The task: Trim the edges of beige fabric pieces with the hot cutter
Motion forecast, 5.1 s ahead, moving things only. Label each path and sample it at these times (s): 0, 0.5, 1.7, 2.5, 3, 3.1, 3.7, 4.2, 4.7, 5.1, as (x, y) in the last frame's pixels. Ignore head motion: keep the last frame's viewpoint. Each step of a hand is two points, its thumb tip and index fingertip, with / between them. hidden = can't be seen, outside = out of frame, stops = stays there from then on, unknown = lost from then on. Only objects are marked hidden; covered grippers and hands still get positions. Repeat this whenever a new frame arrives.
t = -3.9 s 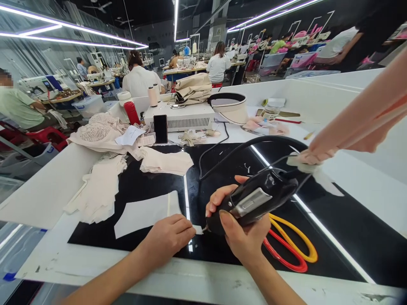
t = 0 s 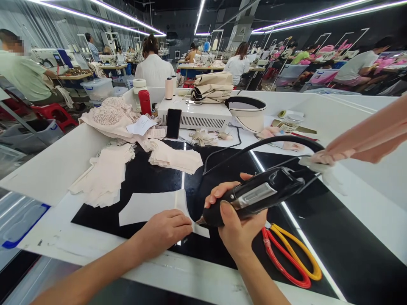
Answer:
black hot cutter: (253, 195) (268, 201) (275, 214) (275, 195) (262, 191) (259, 188) (251, 187) (243, 186) (246, 187) (249, 187)
beige fabric piece: (155, 205) (155, 205) (154, 206) (177, 207) (177, 235) (176, 234) (172, 235) stops
left hand: (190, 230)/(193, 232) (189, 229)/(192, 233) (188, 229)/(191, 233) (172, 215)/(176, 219) (188, 224)/(194, 214) (188, 229)/(196, 213) (184, 232)/(193, 213) (185, 232)/(193, 213) (186, 233)/(193, 217) (184, 232)/(187, 217)
right hand: (222, 197)/(242, 177) (229, 198)/(253, 179) (237, 212)/(257, 187) (235, 194)/(263, 178) (228, 190)/(247, 184) (224, 189)/(241, 185) (219, 189)/(233, 181) (214, 189)/(229, 181) (215, 191)/(230, 183) (217, 190)/(231, 184)

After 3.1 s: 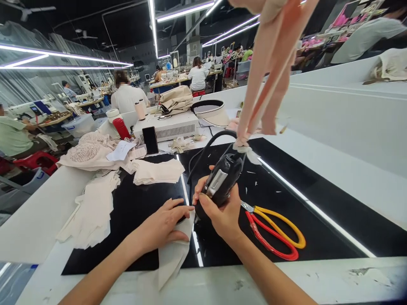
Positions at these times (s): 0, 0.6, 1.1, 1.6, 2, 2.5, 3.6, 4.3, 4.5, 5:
black hot cutter: (221, 180) (216, 180) (210, 182) (212, 182) (215, 181) (211, 184) (211, 182) (212, 196) (211, 197) (214, 193)
beige fabric piece: (175, 250) (174, 253) (173, 253) (173, 253) (172, 253) (170, 253) (172, 253) stops
left hand: (187, 240)/(190, 221) (185, 246)/(189, 222) (185, 245)/(189, 222) (186, 246)/(189, 226) (184, 245)/(184, 228) (183, 246)/(182, 227) (184, 246)/(193, 223) (184, 250)/(195, 218) (183, 249)/(195, 217) (184, 250)/(193, 221)
right hand: (195, 190)/(208, 182) (192, 191)/(201, 180) (188, 193)/(199, 181) (188, 194)/(199, 183) (190, 193)/(201, 183) (188, 193)/(201, 181) (188, 193)/(197, 183) (186, 206)/(197, 194) (185, 209)/(195, 195) (190, 201)/(203, 182)

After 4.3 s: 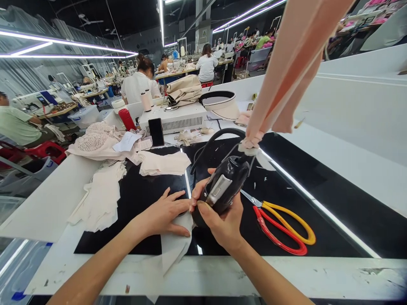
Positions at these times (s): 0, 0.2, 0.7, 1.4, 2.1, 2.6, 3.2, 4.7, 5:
black hot cutter: (222, 188) (221, 189) (225, 186) (224, 187) (227, 180) (248, 195) (264, 202) (212, 162) (218, 167)
beige fabric piece: (176, 244) (175, 245) (176, 244) (186, 237) (191, 222) (186, 231) (184, 235) stops
left hand: (188, 239)/(201, 210) (188, 238)/(200, 209) (188, 239)/(198, 213) (186, 229)/(186, 231) (183, 228)/(189, 228) (181, 210)/(190, 211) (186, 212)/(191, 214) (186, 213)/(193, 214) (185, 214)/(193, 216)
right hand: (195, 197)/(207, 186) (194, 200)/(204, 187) (198, 193)/(212, 175) (196, 196)/(209, 176) (200, 189)/(213, 169) (219, 200)/(230, 175) (224, 211)/(236, 182) (192, 169)/(204, 152) (198, 175)/(209, 156)

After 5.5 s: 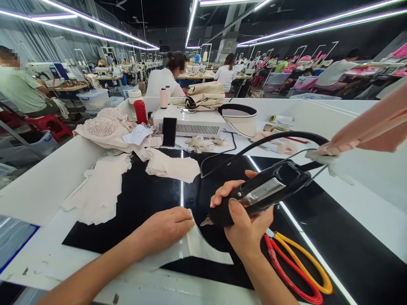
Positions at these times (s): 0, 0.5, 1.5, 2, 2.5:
black hot cutter: (259, 193) (251, 195) (249, 200) (302, 236) (310, 246)
beige fabric piece: (182, 247) (181, 245) (181, 246) (164, 232) (160, 233)
left hand: (189, 227)/(193, 229) (190, 236)/(194, 237) (184, 234)/(193, 237) (195, 249)/(202, 251) (197, 255)/(203, 250)
right hand: (227, 193)/(242, 176) (220, 197)/(239, 178) (221, 201)/(235, 186) (260, 234)/(278, 206) (262, 243)/(282, 215)

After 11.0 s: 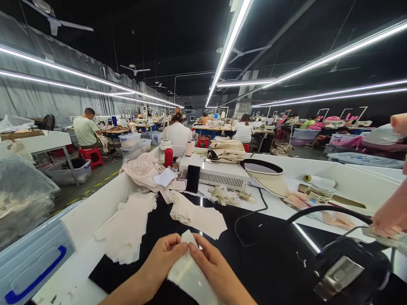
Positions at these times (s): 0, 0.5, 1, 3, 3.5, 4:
beige fabric piece: (191, 273) (195, 214) (194, 216) stops
beige fabric piece: hidden hidden hidden (182, 288) (201, 292) outside
left hand: (189, 240)/(184, 254) (186, 194)/(182, 199) (177, 198)/(175, 197) (174, 280)/(170, 267) outside/(192, 290) (197, 280)/(184, 295)
right hand: (188, 242)/(180, 245) (211, 207)/(213, 207) (212, 213)/(211, 206) unknown

